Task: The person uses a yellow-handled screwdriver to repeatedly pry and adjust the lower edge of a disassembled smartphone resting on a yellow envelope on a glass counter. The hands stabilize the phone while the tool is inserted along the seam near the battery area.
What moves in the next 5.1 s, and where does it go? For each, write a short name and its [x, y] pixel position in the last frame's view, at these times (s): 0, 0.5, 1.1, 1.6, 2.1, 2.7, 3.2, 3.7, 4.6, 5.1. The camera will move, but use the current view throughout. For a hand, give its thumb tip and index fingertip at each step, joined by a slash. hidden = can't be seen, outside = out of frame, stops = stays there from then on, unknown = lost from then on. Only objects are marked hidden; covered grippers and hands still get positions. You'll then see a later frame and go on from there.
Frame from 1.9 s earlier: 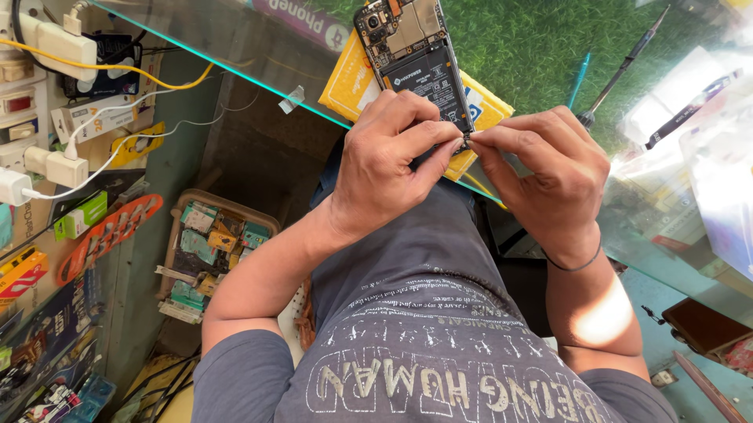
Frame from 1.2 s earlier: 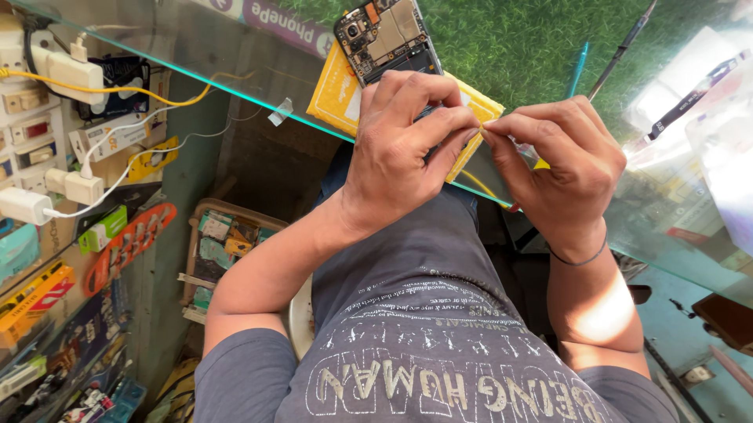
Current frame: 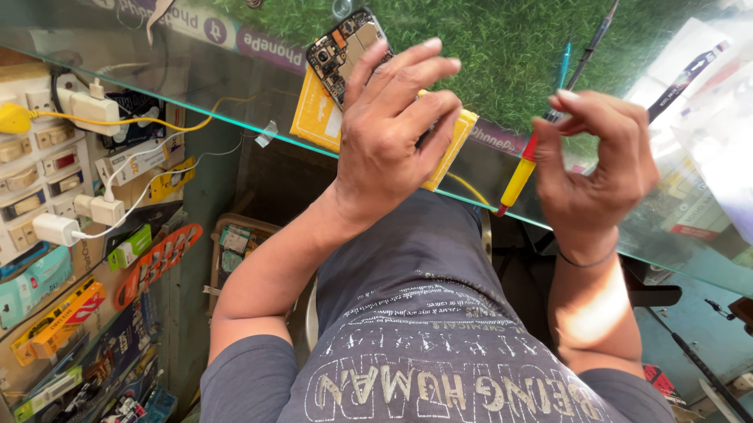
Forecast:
yellow and red soldering iron: [538, 139] [538, 139] [556, 127] [636, 178] [689, 213] [624, 190] [564, 165] [552, 146] [550, 143] [543, 138]
left hand: [455, 109]/[450, 106] [476, 77]/[472, 73] [485, 68]/[477, 73] [477, 70]/[470, 74] [485, 83]/[478, 86] [481, 80]/[474, 83] [478, 63]/[479, 58] [478, 49]/[481, 37] [482, 46]/[485, 36] [476, 42]/[479, 31]
right hand: [536, 121]/[562, 103] [543, 160]/[542, 122] [560, 155]/[533, 130] [601, 188]/[617, 187] [653, 219]/[694, 217] [658, 215]/[660, 196] [554, 178]/[586, 168] [539, 160]/[568, 146] [537, 158]/[568, 147] [526, 155]/[559, 141]

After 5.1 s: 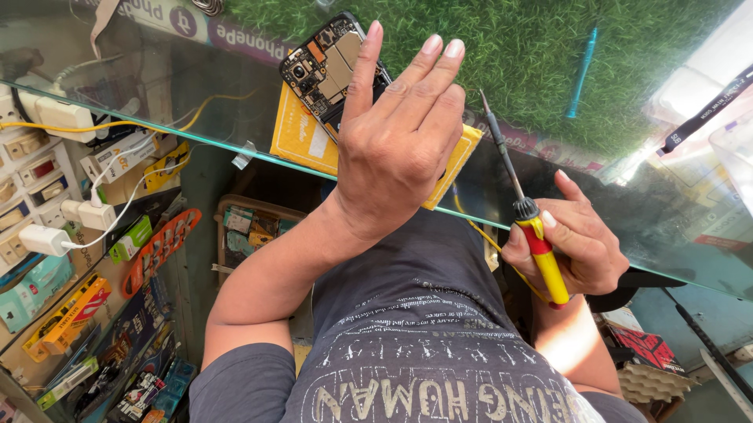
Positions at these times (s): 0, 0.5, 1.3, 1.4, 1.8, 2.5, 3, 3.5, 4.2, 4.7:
yellow and red soldering iron: [527, 215] [518, 210] [514, 207] [516, 208] [505, 207] [509, 204] [505, 204] [507, 202] [505, 200] [524, 200]
left hand: [446, 110]/[449, 99] [445, 106]/[448, 95] [447, 102]/[450, 90] [447, 99]/[450, 90] [445, 99]/[445, 90] [445, 95]/[445, 87] [447, 95]/[447, 84] unknown
right hand: [509, 223]/[546, 215] [500, 218]/[534, 214] [491, 225]/[524, 213] [492, 223]/[523, 214] [483, 225]/[508, 218] [484, 227]/[512, 216] [481, 226]/[506, 216] [483, 223]/[504, 216] [483, 218]/[502, 213] [503, 212]/[537, 202]

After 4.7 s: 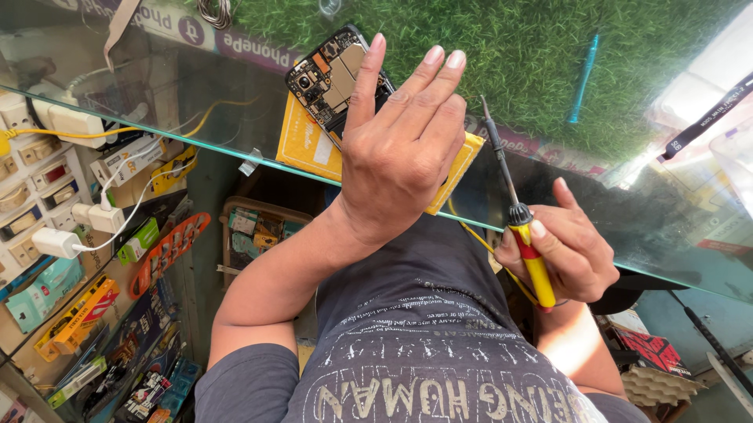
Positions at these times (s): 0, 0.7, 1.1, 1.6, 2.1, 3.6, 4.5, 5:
yellow and red soldering iron: [521, 220] [516, 218] [502, 214] [501, 214] [502, 216] [557, 223] [555, 220] [538, 222]
right hand: [502, 230]/[533, 223] [493, 235]/[523, 226] [482, 236]/[498, 229] [481, 233]/[494, 227] [481, 232]/[493, 228] [535, 234]/[575, 231] [542, 232]/[585, 219] [527, 231]/[570, 220]

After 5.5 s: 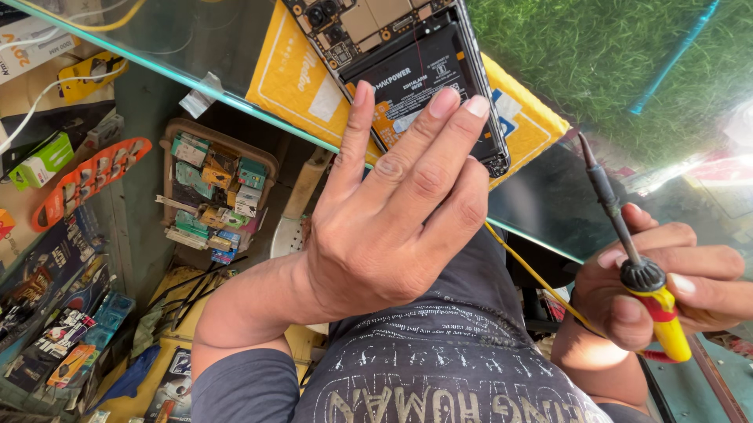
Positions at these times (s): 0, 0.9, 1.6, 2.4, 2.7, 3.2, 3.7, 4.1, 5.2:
yellow and red soldering iron: [642, 277] [686, 237] [680, 239] [676, 243] [670, 247] [661, 247] [664, 245] [679, 244] [657, 268]
right hand: [631, 295]/[685, 278] [717, 264]/[707, 237] [709, 272]/[734, 230] [702, 269]/[735, 242] [683, 270]/[727, 248] [660, 273]/[709, 252] [669, 279]/[712, 246] [693, 279]/[715, 245] [686, 289]/[691, 259]

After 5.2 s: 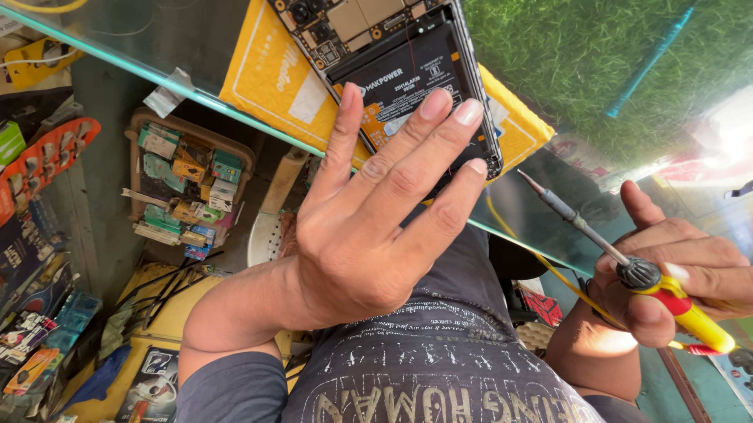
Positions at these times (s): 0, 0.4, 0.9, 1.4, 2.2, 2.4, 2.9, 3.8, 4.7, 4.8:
yellow and red soldering iron: [638, 275] [638, 281] [629, 284] [629, 286] [636, 291] stops
left hand: [456, 194]/[465, 165] [455, 192]/[455, 176] [445, 197]/[453, 181] [449, 211]/[478, 182] [440, 222]/[465, 201] [442, 220]/[468, 192] [444, 215]/[470, 188] [456, 225]/[473, 209] [438, 210]/[471, 200] [444, 221]/[472, 206]
right hand: [664, 296]/[669, 266] [663, 304]/[667, 272] [648, 308]/[672, 277] [650, 309]/[675, 280] [654, 312]/[682, 283] [656, 314]/[678, 284] [653, 310]/[677, 284] [656, 314]/[682, 287] [652, 308]/[687, 281] [653, 309]/[686, 282]

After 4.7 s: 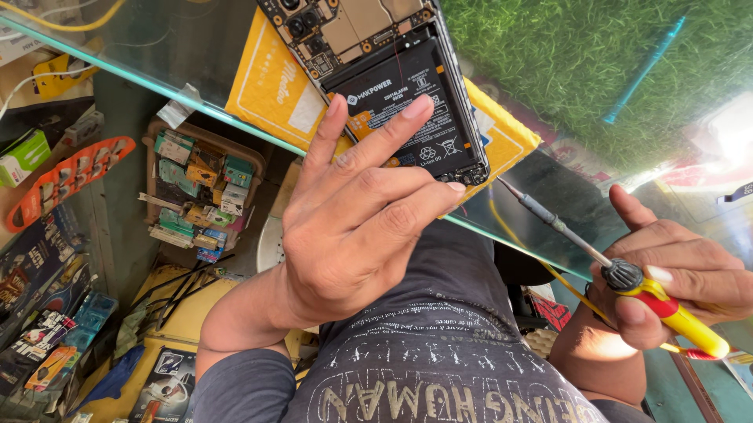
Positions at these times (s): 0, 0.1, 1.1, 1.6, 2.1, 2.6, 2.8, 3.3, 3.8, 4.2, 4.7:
yellow and red soldering iron: [622, 276] [622, 276] [604, 262] [502, 213] [510, 238] [572, 253] [646, 297] [615, 291] [610, 291] [669, 309] [676, 310]
left hand: [432, 197]/[459, 186] [437, 206]/[460, 191] [401, 217]/[415, 210] [363, 234]/[376, 226] [389, 257]/[380, 240] [385, 229]/[374, 227] [394, 219]/[387, 215] [425, 207]/[423, 200] [430, 193]/[427, 190] [418, 188]/[422, 183] [429, 190]/[430, 182]
right hand: [638, 291]/[669, 264] [639, 292]/[668, 265] [460, 266]/[532, 288] [422, 223]/[448, 252] [423, 238]/[462, 271] [488, 267]/[513, 265] [595, 416]/[674, 333] [627, 344]/[668, 291] [650, 331]/[650, 283] [716, 364]/[679, 302] [654, 327]/[737, 293]

